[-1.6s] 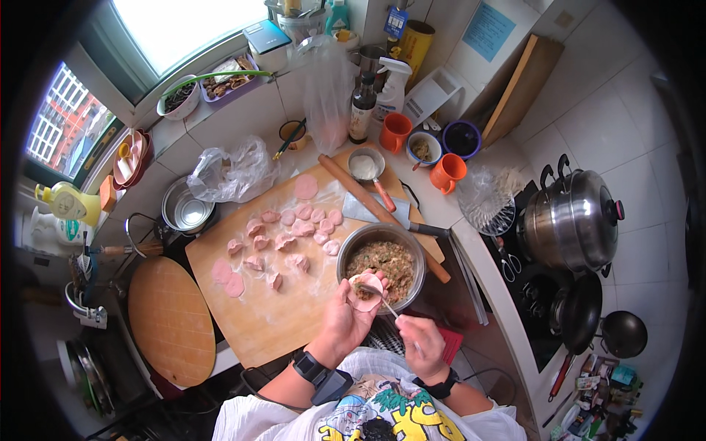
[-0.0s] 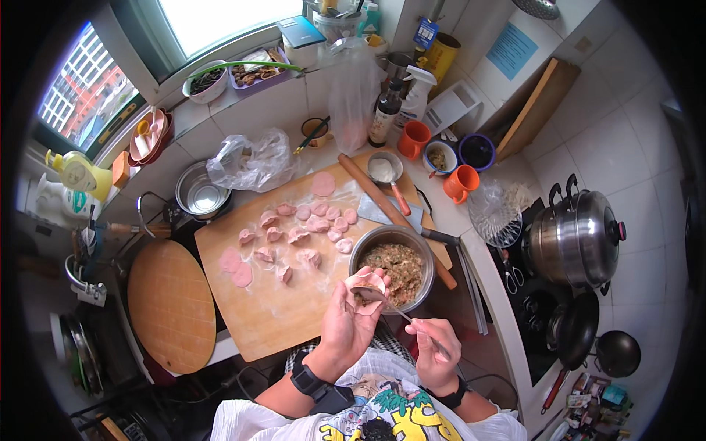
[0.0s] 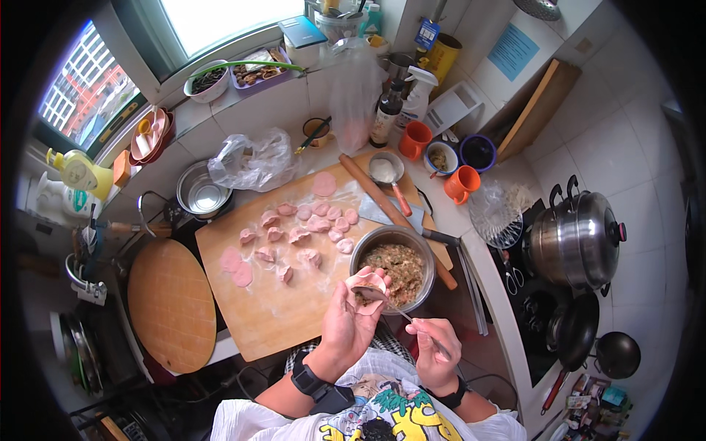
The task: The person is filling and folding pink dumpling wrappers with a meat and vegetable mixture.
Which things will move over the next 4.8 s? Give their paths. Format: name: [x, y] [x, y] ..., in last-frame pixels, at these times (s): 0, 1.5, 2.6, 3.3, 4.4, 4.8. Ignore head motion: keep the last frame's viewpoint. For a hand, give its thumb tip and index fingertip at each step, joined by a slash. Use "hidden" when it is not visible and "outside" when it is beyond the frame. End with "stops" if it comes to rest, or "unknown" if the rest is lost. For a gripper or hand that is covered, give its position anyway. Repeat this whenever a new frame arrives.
metal spoon: [397, 311] [410, 309] [414, 300] [407, 308] [406, 304] [421, 302]
pink dumpling wrapper: [367, 292] [329, 306] [355, 300] [330, 305] stops
left hand: [341, 280]/[370, 270] [311, 295]/[332, 289] [336, 287]/[360, 282] [313, 294]/[334, 287] [322, 293]/[340, 290] [319, 294]/[338, 288]
right hand: [421, 332]/[417, 323] [418, 325]/[414, 318] [435, 313]/[428, 307] [418, 326]/[415, 316] [415, 324]/[410, 316] [432, 323]/[426, 313]

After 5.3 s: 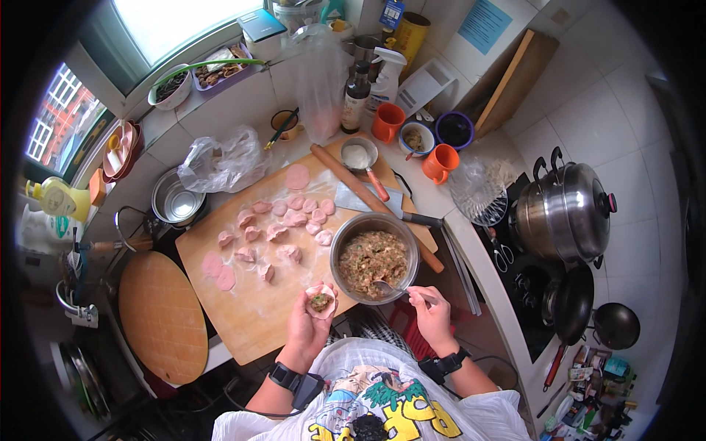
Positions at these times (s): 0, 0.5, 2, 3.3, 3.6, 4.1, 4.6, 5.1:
metal spoon: [402, 291] [389, 289] [379, 301] [375, 300] [387, 293] [387, 298] [385, 303] [413, 272]
pink dumpling wrapper: [320, 301] [318, 300] [317, 300] [349, 274] [347, 272] [346, 275] [348, 280] [334, 285]
left hand: [302, 290]/[321, 284] [302, 290]/[320, 283] [302, 290]/[320, 282] [323, 268]/[346, 251] [322, 267]/[345, 245] [316, 267]/[343, 245] [316, 271]/[346, 249] [308, 276]/[334, 255]
right hand: [413, 296]/[409, 291] [402, 305]/[398, 298] [391, 314]/[385, 306] [388, 331]/[382, 327] [404, 324]/[403, 315] [411, 322]/[410, 310] [411, 324]/[406, 313] [436, 286]/[429, 278]

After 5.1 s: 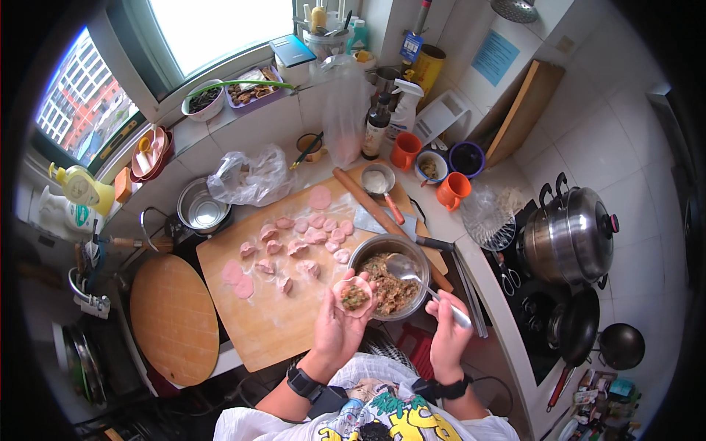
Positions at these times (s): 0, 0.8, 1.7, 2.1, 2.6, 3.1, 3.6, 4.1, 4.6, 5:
metal spoon: [426, 288] [407, 305] stops
pink dumpling wrapper: [353, 297] [346, 306] [349, 339] [351, 345] [351, 352] [335, 353] [330, 353] [324, 348] [319, 342] [316, 318]
left hand: [329, 286]/[354, 269] [317, 296]/[349, 282] [336, 321]/[361, 324] [343, 334]/[364, 331] [323, 329]/[363, 338] [300, 320]/[353, 326] [292, 321]/[353, 331] [289, 320]/[347, 322] [288, 313]/[344, 316] [306, 324]/[325, 300]
right hand: [447, 302]/[441, 295] [414, 320]/[418, 318] [372, 361]/[363, 354] [361, 366]/[354, 361] [349, 358]/[347, 341] [346, 357]/[343, 349] [336, 366]/[332, 356] [328, 367]/[321, 353] [322, 361]/[313, 350] [354, 306]/[352, 291]

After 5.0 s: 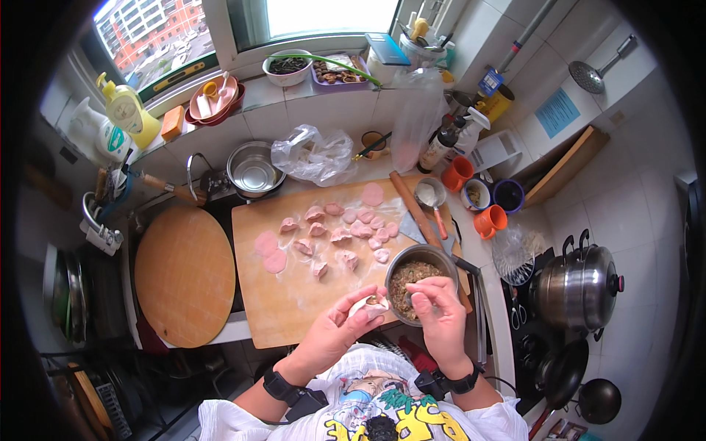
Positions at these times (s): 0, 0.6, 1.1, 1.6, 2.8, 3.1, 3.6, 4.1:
left hand: [361, 309]/[377, 290] [373, 316]/[371, 286] [368, 318]/[370, 292] [365, 312]/[370, 291] [366, 315]/[368, 291] [369, 321]/[370, 297] stops
right hand: [410, 301]/[411, 287] [384, 315]/[390, 300] [383, 318]/[385, 300] [377, 313]/[382, 294] [383, 313]/[391, 297] [376, 323]/[383, 303] [375, 319]/[380, 302] [372, 316]/[377, 298]

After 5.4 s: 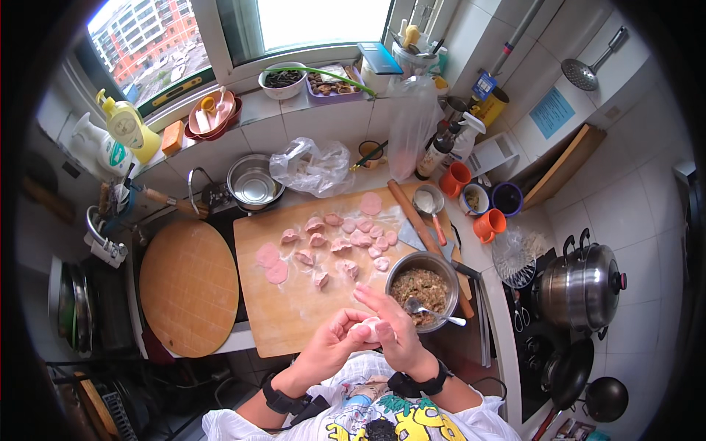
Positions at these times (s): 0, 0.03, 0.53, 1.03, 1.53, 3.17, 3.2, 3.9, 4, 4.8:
pink dumpling wrapper: [368, 329] [369, 329] [367, 328] [354, 339] [358, 347] [299, 289] [298, 287] [294, 271] stops
pink dumpling wrapper: [276, 272] [276, 272] [276, 272] [276, 272] [276, 272] [276, 272] [276, 272] [276, 272] [278, 272] [299, 287]
left hand: [363, 325]/[372, 319] [364, 325]/[372, 319] [350, 330]/[356, 321] [352, 327]/[367, 313] [351, 337]/[372, 331] [282, 283]/[300, 277] [282, 281]/[300, 275] [282, 277]/[271, 269] [283, 278]/[272, 271] [298, 305]/[297, 299]
right hand: [377, 325]/[362, 293] [378, 324]/[361, 297] [379, 322]/[356, 303] [358, 319]/[334, 326] [360, 330]/[341, 331] [293, 298]/[295, 278] [292, 296]/[295, 278] [296, 278]/[297, 262] [293, 277]/[294, 262] [319, 291]/[304, 298]

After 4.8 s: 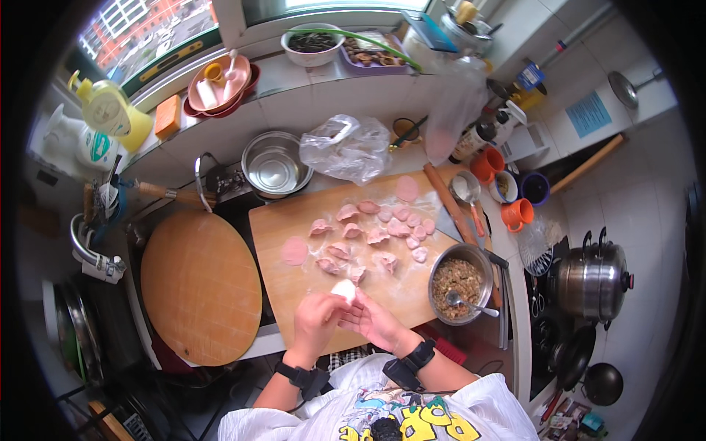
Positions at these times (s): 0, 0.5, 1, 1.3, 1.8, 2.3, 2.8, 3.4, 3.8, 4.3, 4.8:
metal spoon: [472, 305] [472, 305] [471, 304] [459, 304] [483, 316] [469, 321] [466, 325] [470, 314] [457, 325] [483, 319] [465, 323]
pink dumpling wrapper: [343, 292] [345, 288] [348, 284] [349, 282] [418, 328] [427, 330] [429, 328] [435, 315] [446, 304] stops
left hand: [339, 309]/[339, 304] [357, 285]/[377, 273] [340, 277]/[340, 263] [328, 276]/[335, 262] [402, 312]/[414, 314] [412, 315]/[426, 318] [415, 314]/[427, 318] [418, 300]/[432, 301] [424, 293]/[445, 291] [425, 295]/[442, 287] [425, 295]/[442, 284]
right hand: [360, 291]/[341, 298] [394, 291]/[387, 273] [477, 313]/[495, 302] [475, 308]/[484, 305] [483, 326]/[488, 318] [470, 339]/[474, 328] [472, 337]/[472, 329] [490, 324]/[478, 320] [468, 355]/[470, 346] [489, 347]/[492, 336] [475, 354]/[479, 345]

